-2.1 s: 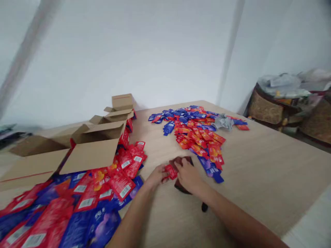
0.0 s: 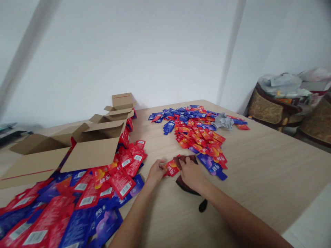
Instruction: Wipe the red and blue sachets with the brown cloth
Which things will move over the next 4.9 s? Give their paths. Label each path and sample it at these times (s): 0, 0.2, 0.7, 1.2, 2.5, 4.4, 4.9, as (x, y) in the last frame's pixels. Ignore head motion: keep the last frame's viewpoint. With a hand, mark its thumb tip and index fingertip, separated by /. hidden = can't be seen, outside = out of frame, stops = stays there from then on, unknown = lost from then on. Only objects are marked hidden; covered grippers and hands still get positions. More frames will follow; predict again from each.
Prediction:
brown cloth: (187, 178) (180, 188) (190, 176) (190, 175) (189, 170) (193, 179) (176, 192)
red sachet: (172, 167) (174, 162) (172, 165) (126, 159) (109, 169) stops
left hand: (167, 172)/(165, 163) (168, 172)/(166, 160) (169, 170)/(168, 166) (129, 158)/(125, 158) (168, 172)/(167, 174) (166, 165)/(167, 170) (165, 165)/(165, 169)
right hand: (180, 174)/(178, 164) (176, 178)/(172, 169) (187, 165)/(186, 159) (187, 165)/(186, 160) (187, 162)/(183, 153) (189, 166)/(186, 168) (169, 184)/(165, 178)

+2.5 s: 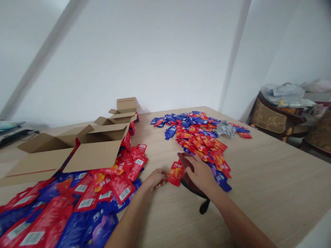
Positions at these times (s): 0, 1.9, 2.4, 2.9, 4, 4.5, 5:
brown cloth: (190, 176) (193, 186) (176, 199) (196, 166) (178, 183) (180, 185) (190, 183)
red sachet: (176, 173) (174, 173) (176, 171) (173, 167) (169, 167) (168, 169) (130, 160)
left hand: (168, 178)/(167, 180) (167, 171)/(167, 176) (166, 171)/(165, 175) (163, 168)/(165, 170) (169, 167)/(173, 175) (169, 167)/(173, 178) (135, 161)/(141, 162)
right hand: (188, 168)/(184, 159) (190, 172)/(187, 174) (170, 190)/(165, 184) (199, 158)/(194, 150) (178, 176)/(174, 164) (178, 176)/(175, 167) (187, 172)/(187, 168)

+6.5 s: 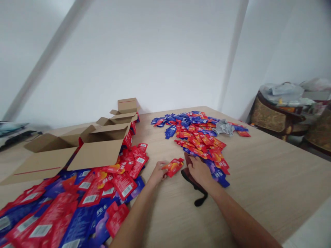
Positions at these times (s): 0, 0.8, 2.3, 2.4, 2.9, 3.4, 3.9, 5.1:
brown cloth: (191, 175) (179, 182) (186, 177) (187, 177) (187, 180) (186, 177) (186, 177) (192, 174)
red sachet: (174, 167) hidden (174, 166) (174, 168) (175, 167) (164, 159) hidden hidden
right hand: (190, 163)/(189, 157) (176, 174)/(174, 164) (185, 169)/(179, 163) (184, 170)/(178, 164) (183, 171)/(181, 163) (185, 165)/(185, 163) (185, 167)/(184, 164) (191, 162)/(190, 159)

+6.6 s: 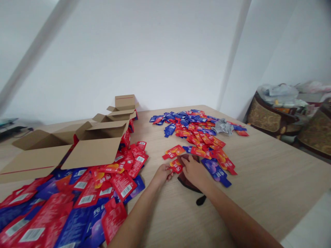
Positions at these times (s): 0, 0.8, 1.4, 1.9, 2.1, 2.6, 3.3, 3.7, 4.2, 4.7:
brown cloth: (188, 176) (189, 174) (194, 167) (181, 183) (184, 177) (189, 175) (190, 175) (190, 174) (183, 181) (177, 185)
red sachet: (177, 165) (178, 167) (176, 161) (175, 167) (174, 169) (163, 158) hidden hidden hidden hidden
red sachet: (174, 152) (174, 152) (174, 152) (174, 152) (174, 152) (174, 152) (174, 152) (176, 151) (180, 163) (178, 164)
left hand: (175, 171)/(173, 169) (173, 175)/(172, 175) (167, 164)/(168, 164) unknown
right hand: (183, 168)/(181, 160) (187, 163)/(186, 161) (195, 158)/(193, 149) (177, 172)/(174, 168) (180, 170)/(178, 165) (188, 162)/(187, 159) (188, 163)/(186, 159) (188, 163)/(187, 160) (179, 172)/(175, 161) (175, 175)/(171, 167)

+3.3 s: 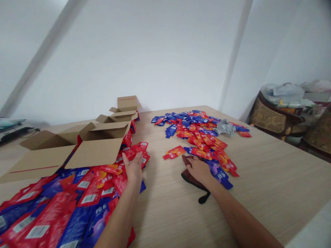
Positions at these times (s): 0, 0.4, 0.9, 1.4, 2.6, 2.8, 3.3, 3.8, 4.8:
brown cloth: (191, 176) (191, 175) (183, 181) (177, 186) (184, 178) (184, 182) (189, 176) (189, 176) (191, 182)
red sachet: (175, 152) (176, 152) (180, 163) (179, 165) (173, 173) (174, 175) (170, 165) (120, 163) (95, 188)
left hand: (138, 156)/(122, 154) (169, 155)/(167, 153) (175, 171)/(177, 172) (173, 176)/(173, 177) (174, 176)/(171, 181) (173, 176)/(170, 181) (168, 167)/(166, 173) (127, 159)/(126, 158) (197, 153)/(195, 152)
right hand: (189, 164)/(187, 160) (189, 164)/(188, 160) (180, 172)/(175, 162) (176, 176)/(172, 167) (181, 170)/(179, 165) (181, 172)/(179, 166) (188, 164)/(186, 161) (188, 165)/(187, 162) (184, 170)/(183, 167)

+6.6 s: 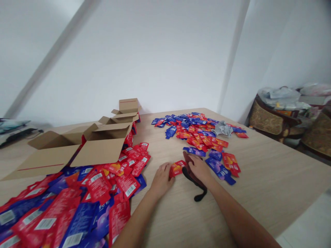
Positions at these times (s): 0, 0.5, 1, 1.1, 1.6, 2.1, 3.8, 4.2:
brown cloth: (191, 172) (177, 186) (181, 183) (187, 176) (180, 189) (189, 182) (200, 162) (176, 182)
red sachet: (177, 168) (169, 180) (173, 172) (174, 170) (175, 167) (172, 172) (103, 166) (103, 166)
blue sachet: (195, 152) (195, 152) (195, 152) (195, 152) (195, 152) (195, 152) (192, 152) (185, 166)
left hand: (173, 178)/(172, 165) (166, 168)/(169, 170) (166, 169)/(167, 174) (165, 169)/(167, 174) (164, 169)/(166, 174) (164, 167)/(164, 174) (189, 155)/(191, 155) (172, 174)/(175, 176)
right hand: (191, 161)/(186, 155) (175, 176)/(171, 166) (177, 175)/(175, 169) (183, 168)/(182, 165) (173, 183)/(170, 178) (183, 174)/(173, 172) (203, 152)/(201, 146) (174, 176)/(168, 167)

